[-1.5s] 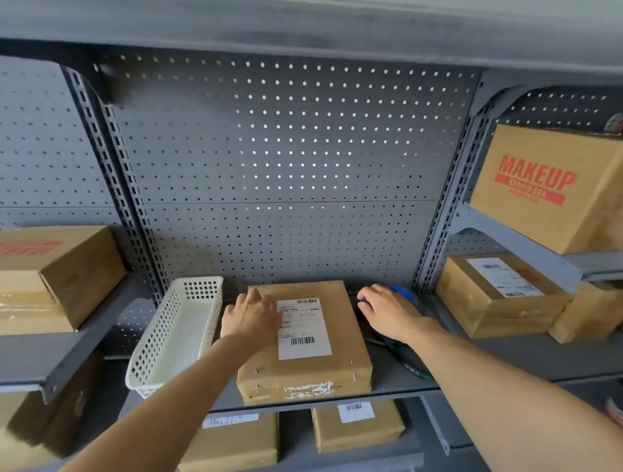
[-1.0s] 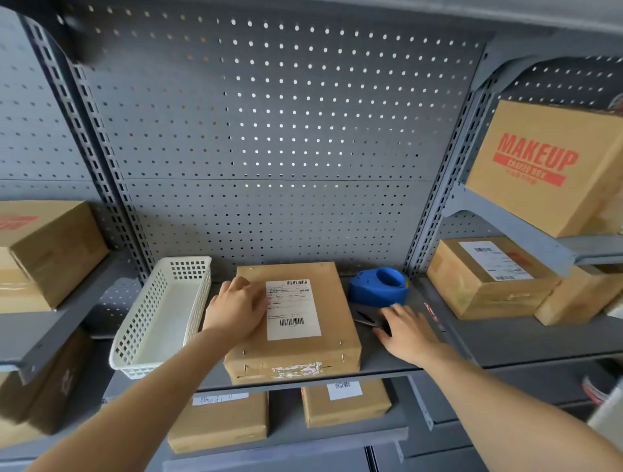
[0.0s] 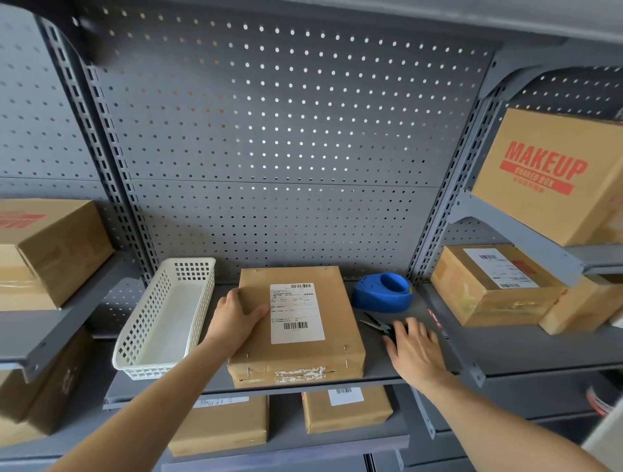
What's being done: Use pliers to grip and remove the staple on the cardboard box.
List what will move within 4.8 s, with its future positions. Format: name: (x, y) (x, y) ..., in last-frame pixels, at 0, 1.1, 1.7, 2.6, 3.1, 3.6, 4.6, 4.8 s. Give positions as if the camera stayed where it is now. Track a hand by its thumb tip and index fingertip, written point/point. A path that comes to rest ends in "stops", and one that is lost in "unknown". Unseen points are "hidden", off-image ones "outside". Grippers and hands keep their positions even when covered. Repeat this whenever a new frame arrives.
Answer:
green-handled needle-nose pliers: (384, 329) (334, 268) (291, 269) (276, 273) stops
left hand: (267, 304)/(238, 288) (259, 300)/(239, 296) (261, 300)/(239, 296) (260, 300)/(240, 296) (259, 300)/(240, 296) (250, 307)/(240, 302) stops
right hand: (388, 344)/(401, 340) (336, 275)/(344, 263) (294, 275)/(303, 264) (279, 276)/(289, 268) (279, 276)/(286, 268) (279, 277)/(289, 271) (283, 285)/(292, 274) (284, 282)/(292, 271)

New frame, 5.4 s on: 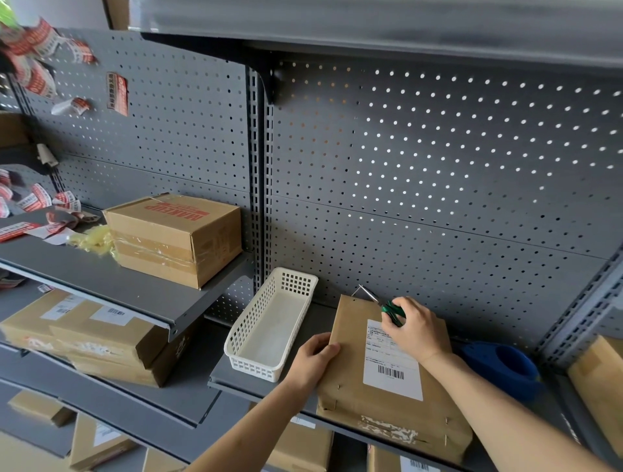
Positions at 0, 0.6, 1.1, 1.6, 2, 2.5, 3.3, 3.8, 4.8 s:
green-handled needle-nose pliers: (385, 306) (368, 296) (333, 288) (321, 287) (320, 287) (341, 289) (417, 309) (462, 327) (456, 334)
thin metal nail: (355, 291) (340, 286) (307, 281) (293, 283) (280, 315) stops
left hand: (340, 344)/(338, 339) (340, 343)/(339, 339) (344, 337)/(339, 338) (345, 338)/(336, 339) (345, 338)/(336, 339) (346, 340)/(337, 338) (348, 335)/(337, 328) (370, 335)/(337, 325) (369, 335)/(336, 323)
right hand: (384, 316)/(394, 312) (370, 304)/(378, 308) (333, 293)/(340, 291) (321, 292)/(329, 288) (318, 291)/(326, 285) (339, 293)/(345, 285) (413, 314)/(420, 308) (461, 331)/(470, 327) (455, 340)/(469, 341)

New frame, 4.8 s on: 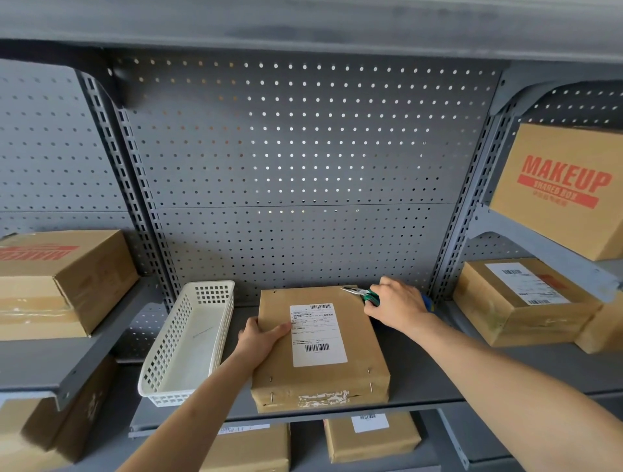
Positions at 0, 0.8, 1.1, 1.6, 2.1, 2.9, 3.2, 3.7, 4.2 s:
green-handled needle-nose pliers: (366, 295) (366, 295) (367, 295) (371, 295) (360, 288) (307, 281) (286, 278) (257, 284) (237, 289)
thin metal nail: (344, 288) (342, 289) (343, 289) (344, 287) (332, 283) (278, 276) (259, 270) (230, 280) (210, 292)
left hand: (291, 322)/(262, 320) (290, 321)/(263, 320) (290, 321)/(263, 320) (292, 320)/(261, 320) (281, 321)/(259, 321) (274, 331)/(261, 334) stops
right hand: (366, 300)/(377, 298) (368, 301)/(379, 299) (370, 302)/(380, 300) (373, 302)/(384, 299) (363, 297)/(376, 297) (309, 287)/(319, 283) (286, 283)/(301, 292) (257, 287)/(276, 297) (236, 293)/(256, 301)

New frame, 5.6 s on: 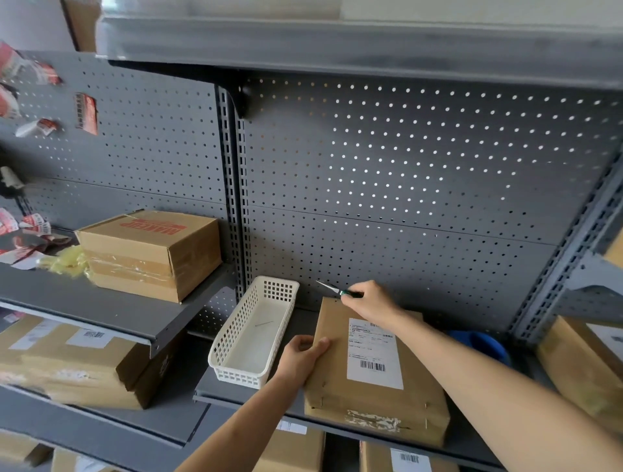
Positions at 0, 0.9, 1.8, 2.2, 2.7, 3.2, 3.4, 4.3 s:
green-handled needle-nose pliers: (344, 292) (383, 336) (367, 386) (366, 391) (363, 390) stops
right hand: (342, 297)/(351, 311) (382, 340)/(382, 337) (370, 393)/(368, 376) (369, 397)/(366, 378) (365, 395)/(362, 383) (365, 394)/(364, 387) (364, 393)/(364, 388) (363, 392)/(363, 379)

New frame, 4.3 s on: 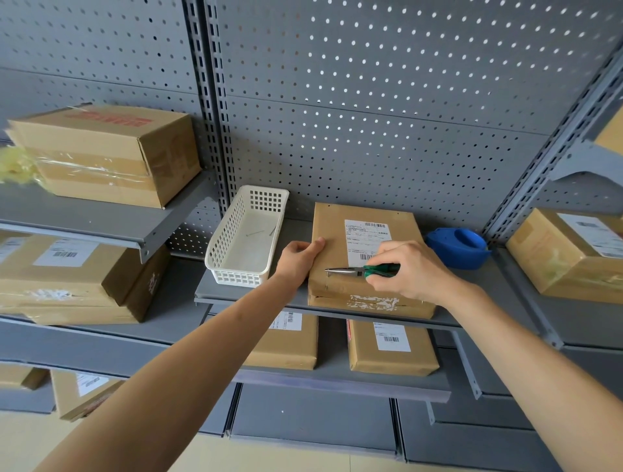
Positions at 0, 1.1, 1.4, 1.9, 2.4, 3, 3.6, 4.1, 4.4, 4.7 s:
green-handled needle-nose pliers: (364, 272) (377, 248) (380, 241) (372, 211) (348, 194) (309, 187) (294, 190) (294, 190) (306, 192) (326, 194)
thin metal nail: (328, 273) (342, 239) (347, 226) (347, 191) (324, 174) (283, 182) (269, 192) (270, 230) stops
right hand: (367, 276)/(364, 267) (380, 255)/(373, 253) (382, 246)/(377, 249) (376, 211)/(371, 227) (349, 194)/(347, 206) (310, 189)/(311, 196) (295, 194)/(304, 196) (294, 193)/(299, 190) (306, 194)/(310, 191) (326, 197)/(328, 195)

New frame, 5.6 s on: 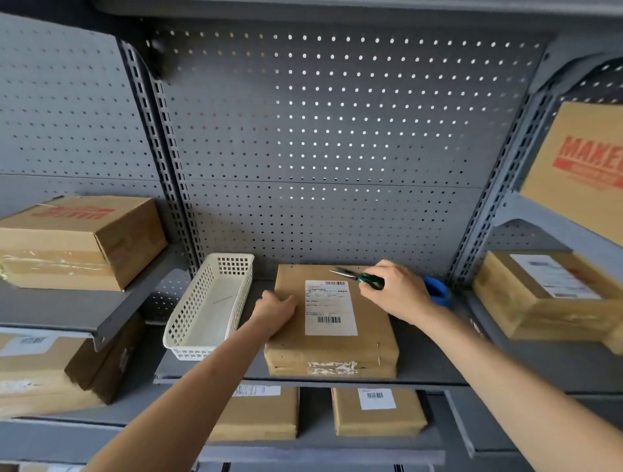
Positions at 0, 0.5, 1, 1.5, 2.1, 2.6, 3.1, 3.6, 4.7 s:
green-handled needle-nose pliers: (361, 277) (393, 307) (415, 338) (422, 351) (416, 351) (415, 353) (414, 350) (412, 337) (378, 280)
thin metal nail: (379, 354) (379, 354) (379, 354) (379, 354) (378, 355) (378, 352) (376, 347) (375, 335) (344, 276)
left hand: (293, 296)/(272, 296) (313, 299)/(276, 302) (313, 299)/(288, 307) (314, 299)/(288, 307) (313, 299)/(288, 308) (313, 299)/(288, 308) (314, 300)/(286, 308) (313, 298)/(285, 307) (296, 300)/(276, 303)
right hand: (361, 280)/(362, 276) (396, 314)/(395, 310) (420, 345)/(415, 339) (427, 358)/(422, 354) (423, 354)/(430, 359) (419, 358)/(421, 359) (417, 355)/(418, 357) (415, 343)/(415, 345) (383, 285)/(384, 291)

